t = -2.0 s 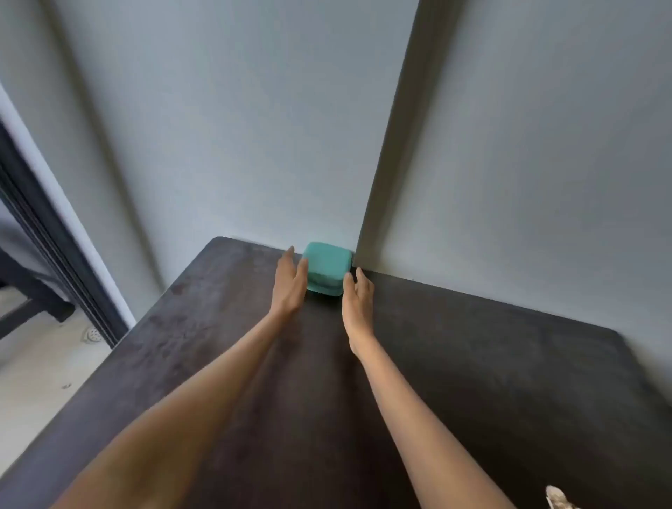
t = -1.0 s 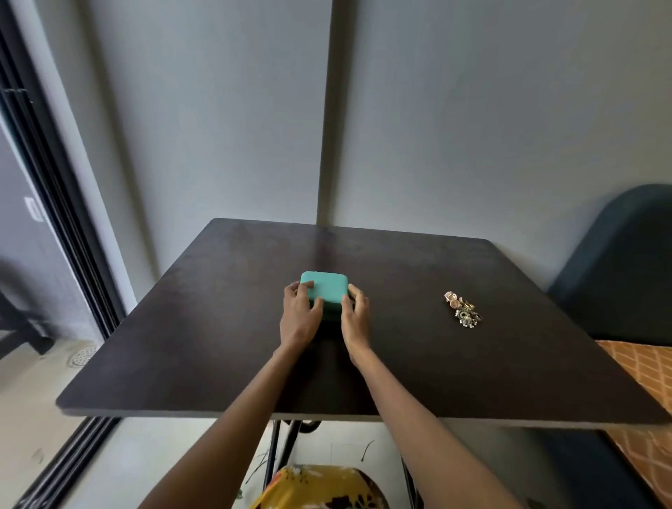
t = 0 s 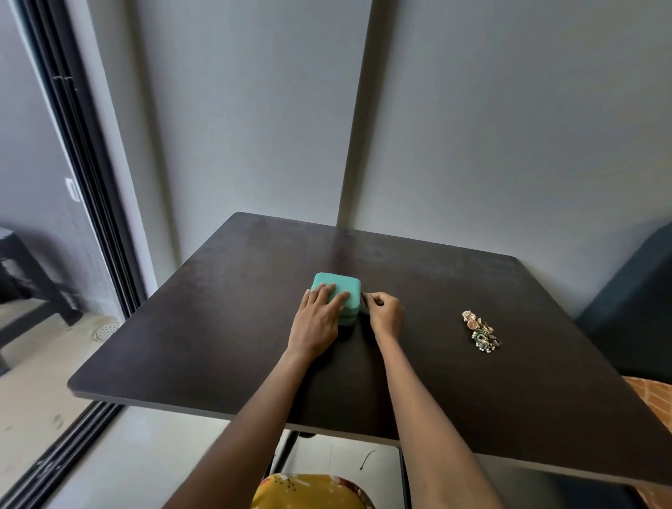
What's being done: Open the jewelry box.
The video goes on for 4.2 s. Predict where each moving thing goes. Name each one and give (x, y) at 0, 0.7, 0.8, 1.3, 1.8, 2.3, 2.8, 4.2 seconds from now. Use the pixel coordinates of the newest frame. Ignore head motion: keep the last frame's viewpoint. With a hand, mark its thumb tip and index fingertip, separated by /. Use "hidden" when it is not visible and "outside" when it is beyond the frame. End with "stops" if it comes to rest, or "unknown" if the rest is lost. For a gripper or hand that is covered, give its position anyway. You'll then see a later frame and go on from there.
teal jewelry box: (337, 296) (335, 296) (336, 297) (337, 299) (329, 297) (328, 294) (324, 294) (280, 314)
left hand: (333, 314)/(341, 298) (329, 316)/(334, 307) (333, 324)/(336, 315) (338, 318)/(337, 315) (302, 310)/(300, 307) (295, 285)/(295, 283) (303, 270)/(313, 273) (271, 316)/(272, 290)
right hand: (366, 297)/(363, 300) (345, 314)/(344, 325) (345, 312)/(344, 324) (367, 302)/(364, 310) (342, 294)/(356, 292) (344, 293)/(354, 286) (343, 292)/(348, 283) (282, 341)/(311, 293)

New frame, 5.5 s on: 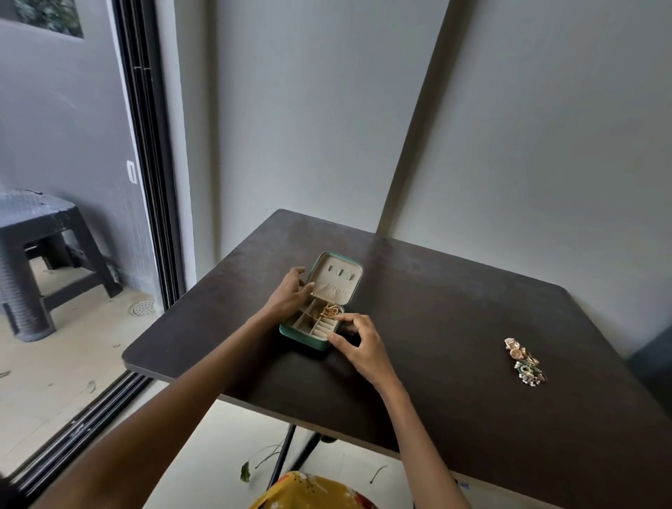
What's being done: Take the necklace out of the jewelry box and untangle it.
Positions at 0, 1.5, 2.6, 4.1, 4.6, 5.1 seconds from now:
gold chain necklace: (330, 311) (328, 296) (331, 277) (345, 265) (343, 269) (339, 247)
left hand: (313, 287)/(304, 274) (332, 271)/(335, 275) (353, 217)/(354, 224) (319, 222)/(327, 234) (335, 246)/(337, 250) (308, 205)/(320, 211)
right hand: (327, 335)/(333, 319) (354, 294)/(343, 282) (386, 244)/(374, 252) (366, 267)/(361, 250) (350, 273)/(359, 254) (355, 297)/(367, 271)

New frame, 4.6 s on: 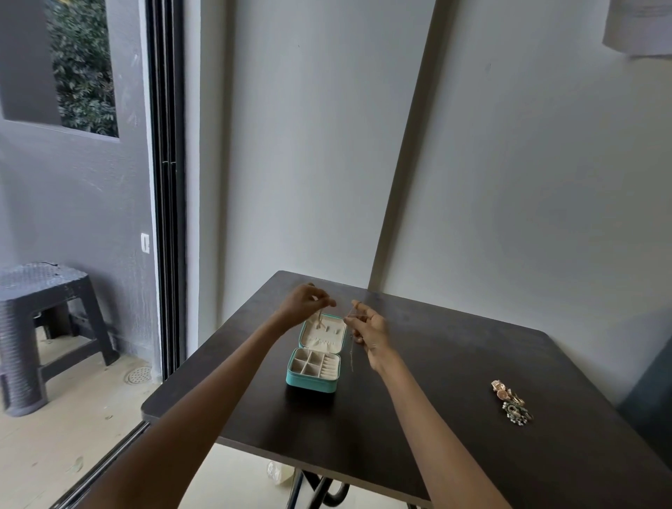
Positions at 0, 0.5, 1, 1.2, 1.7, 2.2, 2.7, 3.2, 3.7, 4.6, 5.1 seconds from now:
gold chain necklace: (338, 319) (334, 300) (339, 312) (346, 329) (347, 344) (346, 366) (344, 350) (339, 357) (333, 358) (330, 277) (335, 275)
thin necklace with small beads: hidden hidden hidden hidden hidden hidden (360, 321) (364, 310) (344, 317) (315, 349) (317, 367)
left hand: (331, 299)/(332, 303) (307, 266)/(317, 270) (297, 260)/(305, 263) (290, 269)/(297, 271) (310, 278)/(317, 282) (338, 319)/(337, 323) (342, 344)/(338, 346) (341, 352)/(334, 341) (324, 359)/(324, 356) (346, 241)/(353, 237) (354, 228)/(359, 223)
right hand: (344, 323)/(351, 306) (350, 345)/(360, 321) (365, 352)/(379, 330) (374, 349)/(389, 331) (379, 346)/(375, 341) (370, 323)/(364, 318) (380, 272)/(374, 267) (384, 256)/(377, 250) (372, 266)/(365, 260) (331, 318)/(323, 314) (329, 365)/(312, 363)

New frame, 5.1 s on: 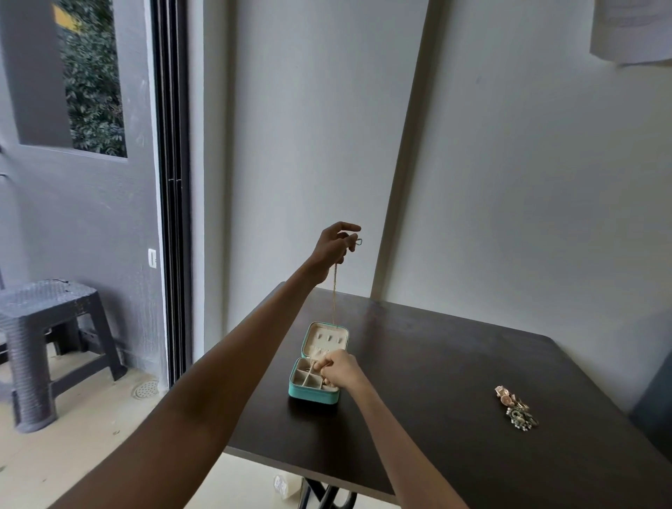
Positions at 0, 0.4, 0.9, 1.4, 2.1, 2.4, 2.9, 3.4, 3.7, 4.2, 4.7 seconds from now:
gold chain necklace: (335, 283) (344, 282) (381, 320) (416, 369) (427, 388) (426, 380) (431, 371) (437, 364) stops
left hand: (352, 237)/(358, 233) (369, 243)/(374, 237) (393, 261)/(393, 257) (424, 306)/(422, 306) (423, 353)/(433, 354) (423, 348)/(431, 348) (427, 345)/(434, 346) (428, 336)/(433, 339) stops
right hand: (332, 373)/(315, 372) (356, 304)/(354, 302) (386, 278)/(383, 276) (448, 306)/(432, 314) (441, 347)/(435, 356) (441, 345)/(438, 344) (451, 389)/(429, 388) (453, 391)/(436, 389) (455, 391)/(436, 387) (455, 397)/(440, 397) (456, 396)/(439, 396)

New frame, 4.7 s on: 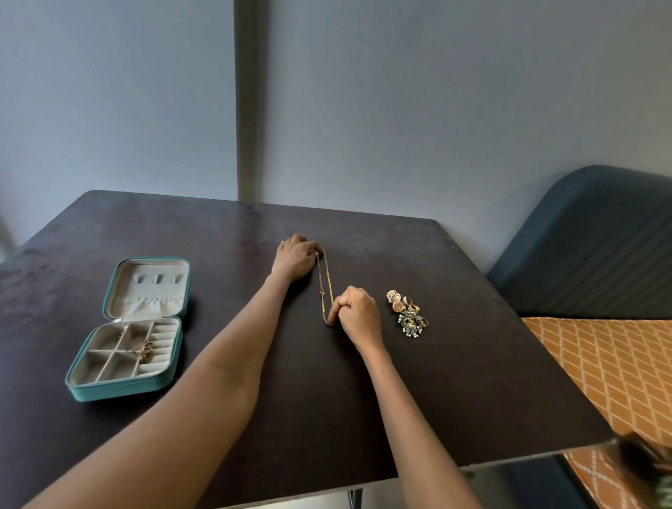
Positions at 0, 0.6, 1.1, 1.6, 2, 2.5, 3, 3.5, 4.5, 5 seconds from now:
thin necklace with small beads: (145, 351) (145, 351) (145, 351) (145, 351) (153, 355) (152, 337) (115, 310) (90, 306) (119, 276) (148, 292)
left hand: (311, 250)/(320, 250) (311, 246)/(315, 242) (215, 247)/(220, 241) (147, 335)/(154, 327) (150, 340)/(158, 338) (158, 315)/(155, 315) (121, 249)/(128, 260) (114, 211)/(120, 220) (107, 226)/(109, 239) (111, 259)/(108, 267)
right hand: (348, 317)/(328, 322) (347, 300)/(329, 287) (226, 283)/(225, 278) (160, 327)/(168, 313) (167, 339)/(168, 330) (180, 340)/(178, 325) (152, 286)/(150, 272) (131, 265)/(136, 260) (175, 237)/(159, 253) (176, 233)/(164, 240)

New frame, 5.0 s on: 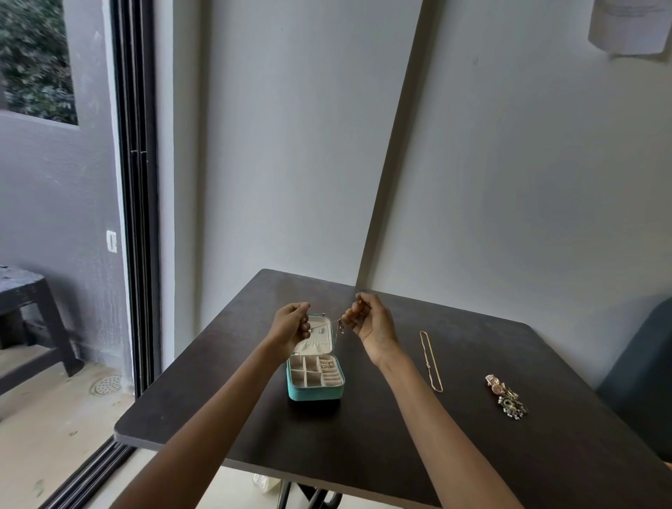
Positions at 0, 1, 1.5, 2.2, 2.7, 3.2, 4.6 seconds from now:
left hand: (309, 308)/(310, 312) (337, 327)/(338, 327) (338, 304)/(340, 305) (326, 296)/(331, 301) (336, 311)/(338, 317) (340, 316)/(340, 319) (342, 326)/(338, 332)
right hand: (359, 295)/(356, 298) (361, 301)/(358, 301) (354, 313)/(352, 313) (354, 335)/(353, 336) (342, 324)/(339, 322) (336, 325)/(339, 326) (345, 325)/(343, 325)

